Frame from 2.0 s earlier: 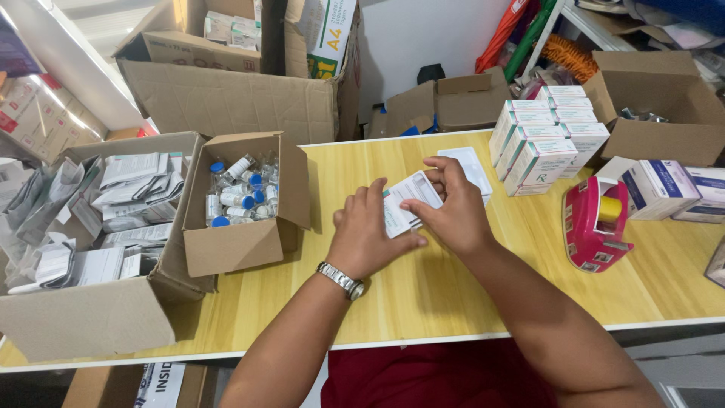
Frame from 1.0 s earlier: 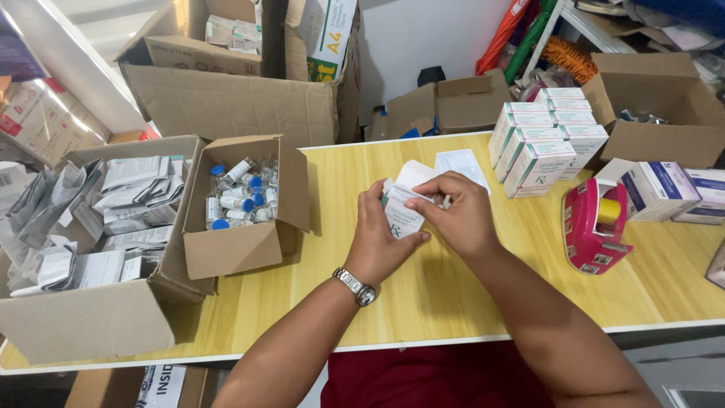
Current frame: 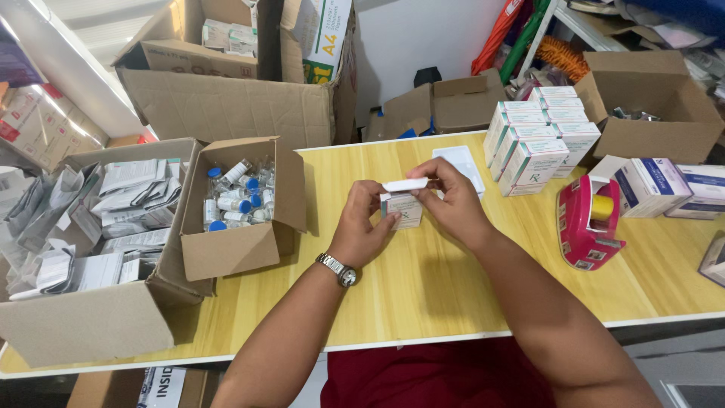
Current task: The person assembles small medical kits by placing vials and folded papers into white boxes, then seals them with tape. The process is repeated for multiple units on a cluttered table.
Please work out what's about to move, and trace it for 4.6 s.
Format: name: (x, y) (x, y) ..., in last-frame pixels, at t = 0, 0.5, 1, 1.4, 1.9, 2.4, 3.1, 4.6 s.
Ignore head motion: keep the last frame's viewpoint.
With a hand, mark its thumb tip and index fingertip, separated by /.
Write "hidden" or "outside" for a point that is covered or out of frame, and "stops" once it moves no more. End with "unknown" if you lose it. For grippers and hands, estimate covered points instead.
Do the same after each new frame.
left hand: (396, 216)/(384, 193) (390, 212)/(377, 176) (392, 212)/(391, 195) (389, 211)/(385, 189) (385, 215)/(375, 184) (388, 215)/(375, 181) (390, 213)/(378, 179) (389, 212)/(384, 182)
right hand: (413, 189)/(413, 176) (412, 190)/(413, 185) (414, 207)/(417, 196) (425, 202)/(427, 177) (649, 254)/(634, 249) (609, 222)/(604, 228) (622, 206)/(614, 209) (616, 227)/(642, 218)

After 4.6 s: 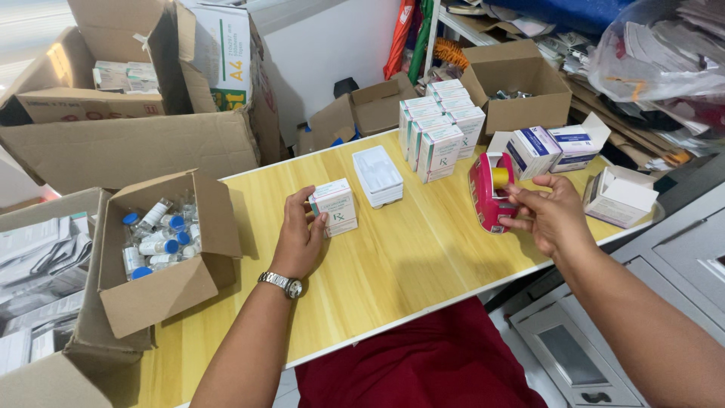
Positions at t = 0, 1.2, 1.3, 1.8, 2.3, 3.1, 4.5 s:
strip of clear tape: hidden (505, 212) (505, 211) (493, 227) (371, 227) (333, 205) hidden
left hand: (324, 217)/(312, 189) (324, 216)/(312, 188) (324, 215)/(311, 188) (322, 215)/(310, 189) (325, 218)/(314, 188) (326, 217)/(323, 214) (335, 218)/(328, 199)
right hand: (515, 189)/(534, 177) (505, 216)/(526, 211) (504, 215)/(525, 210) (495, 224)/(517, 216) (378, 228)/(379, 204) (353, 210)/(355, 179) (335, 207)/(340, 200)

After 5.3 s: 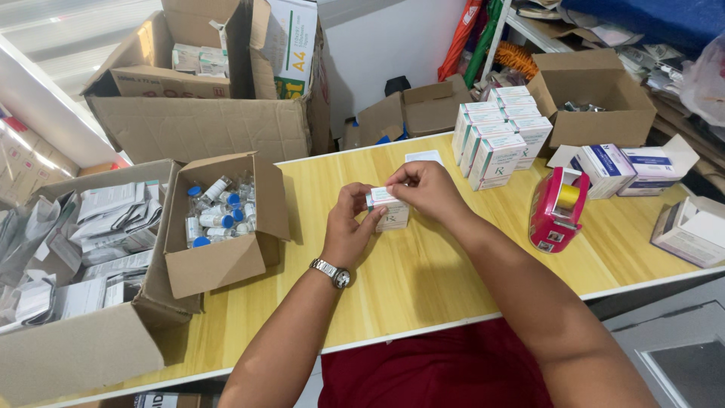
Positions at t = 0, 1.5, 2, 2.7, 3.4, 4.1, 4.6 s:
small white Rx medicine box: (389, 209) (568, 137) (537, 161) (543, 157) stops
stack of white plastic trays: (424, 160) (424, 160) (424, 160) (424, 160) (423, 200) (432, 205) (430, 209)
left hand: (384, 211)/(367, 191) (383, 222)/(362, 184) (382, 222)/(361, 183) (391, 226)/(390, 222) (409, 237)/(412, 195) (410, 246)/(414, 197) (410, 244)/(411, 204)
right hand: (390, 189)/(389, 186) (596, 136)/(584, 109) (558, 155)/(545, 136) (431, 196)/(432, 192) (434, 201)/(428, 195) (430, 201)/(437, 197) (431, 200)/(436, 196)

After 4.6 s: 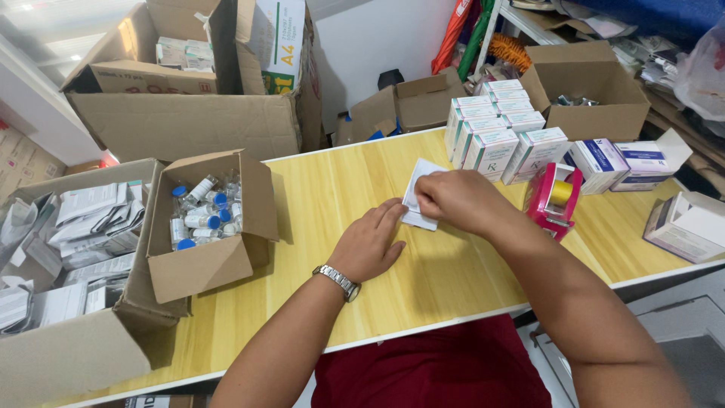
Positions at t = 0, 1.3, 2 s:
stack of white plastic trays: (420, 211) (430, 186) (430, 186)
single white plastic tray: (423, 185) (374, 198) (371, 202)
left hand: (401, 246)/(402, 205) (361, 211)/(348, 188) (355, 207)/(354, 195)
right hand: (422, 201)/(427, 197) (235, 199)/(227, 195) (201, 190)/(193, 173)

